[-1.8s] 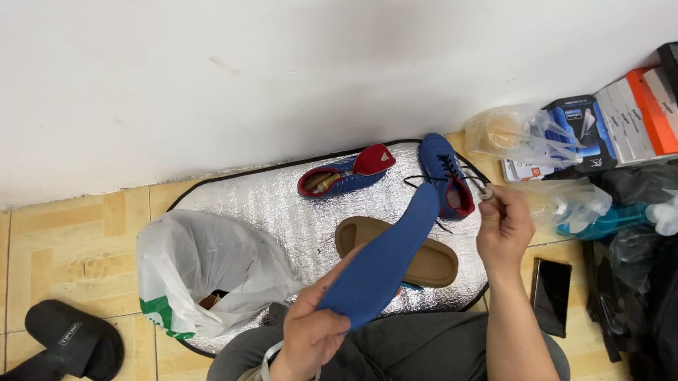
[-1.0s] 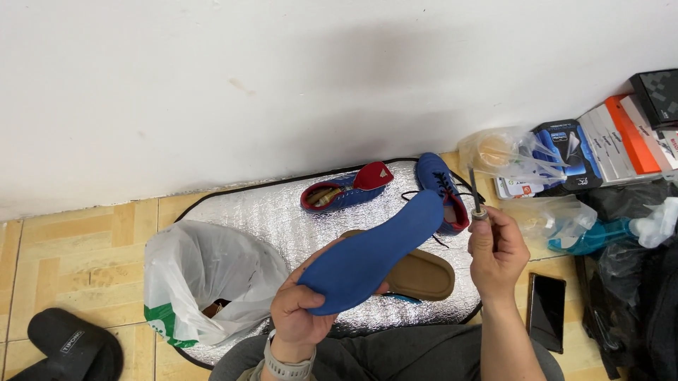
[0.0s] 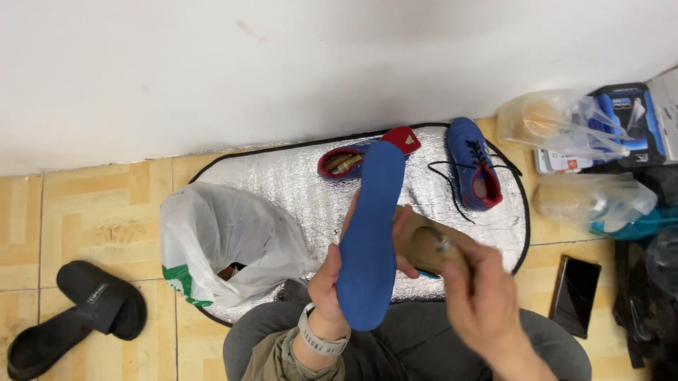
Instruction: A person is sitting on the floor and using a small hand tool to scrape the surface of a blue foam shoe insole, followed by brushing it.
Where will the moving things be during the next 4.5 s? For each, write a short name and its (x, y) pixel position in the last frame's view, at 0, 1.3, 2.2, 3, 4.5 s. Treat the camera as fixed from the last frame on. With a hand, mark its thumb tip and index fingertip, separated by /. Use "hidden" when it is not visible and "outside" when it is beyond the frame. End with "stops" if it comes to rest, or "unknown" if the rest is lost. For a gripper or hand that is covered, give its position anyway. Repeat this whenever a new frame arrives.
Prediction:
blue foam insole: (371, 237) (226, 257) (213, 271) (220, 270) (350, 299)
wooden-handled screwdriver: (446, 248) (302, 321) (301, 340) (313, 323) (440, 241)
left hand: (337, 244)/(368, 189) (183, 323)/(207, 222) (166, 342)/(198, 231) (176, 332)/(201, 234) (338, 268)/(398, 245)
right hand: (450, 265)/(460, 245) (307, 338)/(305, 316) (307, 353)/(306, 336) (318, 338)/(320, 321) (459, 244)/(446, 230)

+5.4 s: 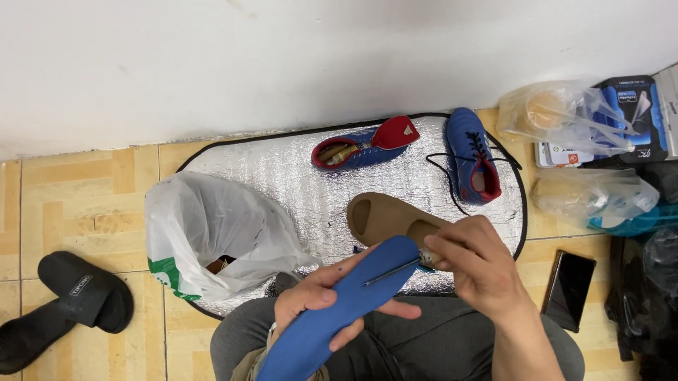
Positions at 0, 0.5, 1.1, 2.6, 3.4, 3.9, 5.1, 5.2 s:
blue foam insole: (337, 312) (341, 310) (346, 311) (354, 305) (360, 307) (363, 306) stops
wooden-handled screwdriver: (421, 258) (422, 256) (423, 252) (431, 234) (437, 230) (433, 234) (416, 250) (426, 235)
left hand: (336, 292)/(390, 251) (340, 293)/(387, 247) (342, 294)/(383, 247) (349, 295)/(380, 241) (351, 300)/(378, 246) (356, 305)/(381, 246) (364, 291)/(390, 240) (361, 295)/(384, 243)
right hand: (438, 256)/(427, 241) (440, 254)/(428, 239) (430, 254)/(428, 235) (445, 232)/(440, 222) (448, 229)/(445, 218) (447, 234)/(438, 223) (424, 250)/(421, 238) (436, 235)/(433, 223)

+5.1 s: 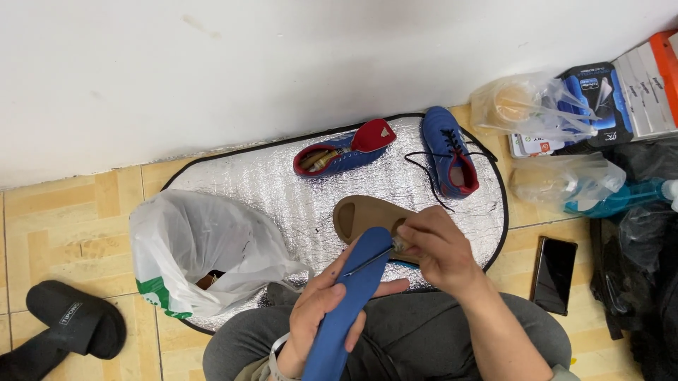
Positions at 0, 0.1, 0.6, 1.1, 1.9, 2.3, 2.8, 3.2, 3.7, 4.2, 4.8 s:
blue foam insole: (347, 303) (349, 303) (349, 303) (322, 279) (326, 265) (326, 262) (344, 261) (344, 266) (337, 244) (337, 252) (337, 252)
wooden-handled screwdriver: (395, 246) (405, 230) (425, 213) (420, 193) (413, 202) stops
small clear bag with yellow food: hidden hidden hidden hidden hidden hidden (513, 212) (523, 200) (532, 206) outside outside
clear plastic bag: (566, 180) (566, 180) (566, 180) (566, 180) (564, 171) (549, 185) (538, 197) (545, 194) (541, 196) stops
left hand: (345, 288)/(368, 238) (341, 292)/(363, 241) (342, 298)/(363, 242) (308, 253)/(317, 212) (309, 243)/(320, 212) (309, 240)/(318, 211) (314, 225)/(356, 217) (304, 232)/(363, 248) (313, 216)/(329, 216) outside/(585, 328) outside
right hand: (404, 244)/(399, 233) (414, 229)/(410, 218) (433, 219)/(424, 206) (422, 195)/(426, 192) (592, 183)/(590, 166) (536, 193)/(547, 188) (523, 212)/(535, 204) (546, 187)/(557, 185) (561, 189)/(558, 186) outside outside

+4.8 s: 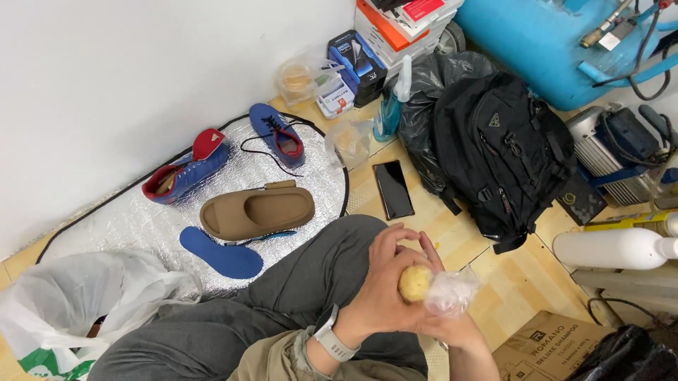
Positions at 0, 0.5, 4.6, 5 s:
small clear bag with yellow food: (436, 289) (450, 324) hidden (371, 230)
left hand: (433, 304)/(428, 273) (445, 332)/(447, 320) unknown
right hand: (387, 362)/(407, 264) (391, 351)/(407, 304) unknown

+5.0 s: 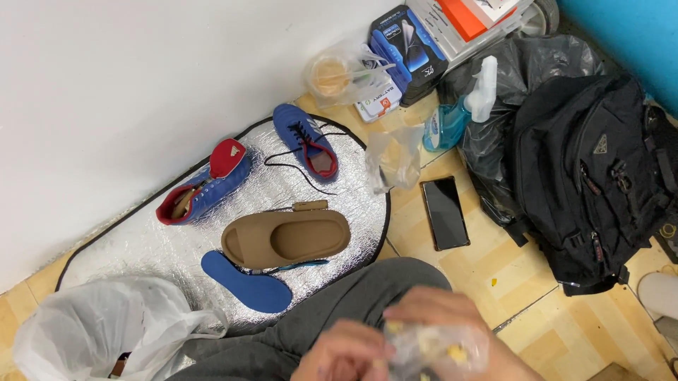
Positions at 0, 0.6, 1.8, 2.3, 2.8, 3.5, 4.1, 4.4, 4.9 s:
blue foam insole: (246, 284) (246, 284) (246, 284) (246, 284) (246, 284) (246, 284) (233, 299) (208, 303) (185, 330)
brown slide sandal: (286, 238) (286, 238) (286, 238) (286, 238) (286, 238) (275, 242) (240, 225) (244, 219) (244, 219)
toothbrush: (295, 266) (295, 266) (295, 266) (295, 266) (295, 266) (295, 266) (295, 266) (295, 266) (274, 273)
small clear bag with yellow food: (434, 349) (386, 163) (389, 158) stops
left hand: (382, 363)/(373, 354) (330, 270)/(335, 249) (179, 300)/(183, 290) (198, 306)/(201, 295) (297, 307)/(300, 314) (231, 286)/(219, 272) (218, 282)/(200, 283) (193, 304)/(167, 299) (74, 367)/(98, 363)
right hand: (411, 354)/(390, 321) (392, 161)/(391, 148) (371, 189)/(368, 182) (330, 293)/(344, 279) outside (294, 273)/(290, 259) (220, 253)/(217, 241) (214, 307)/(221, 284) (241, 273)/(245, 286)

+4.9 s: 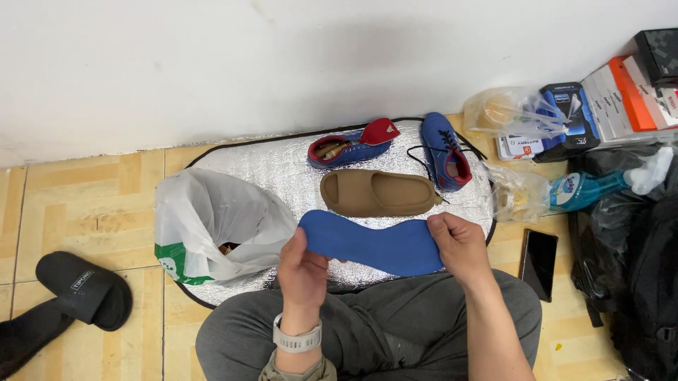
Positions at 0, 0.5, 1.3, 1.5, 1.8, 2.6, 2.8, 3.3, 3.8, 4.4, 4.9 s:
blue foam insole: (374, 243) (375, 290) (336, 212) (345, 217) (354, 218) (359, 219) (355, 221) (355, 219) (350, 213) (348, 210) (337, 208)
toothbrush: (374, 243) (358, 242) (403, 210) (400, 194) (396, 216) (431, 198) (405, 221) (425, 207) (405, 213) (388, 245) (399, 220)
left hand: (287, 231)/(314, 236) (358, 287)/(399, 283) (321, 201)/(356, 210) (334, 208)/(362, 204) (346, 210)/(372, 209) (345, 205)/(371, 209) (347, 206)/(372, 207) (345, 205)/(369, 213) (340, 199)/(366, 210) (332, 199)/(359, 216) (318, 200)/(349, 211)
right hand: (429, 220)/(422, 233) (416, 218)/(401, 204) (410, 212)/(401, 205) (410, 192)/(404, 186) (410, 204)/(402, 199) (427, 191)/(423, 189) (413, 202)/(408, 199) (421, 200)/(415, 199) (408, 202)/(404, 205) (397, 241)/(392, 236) (399, 228)/(394, 223)

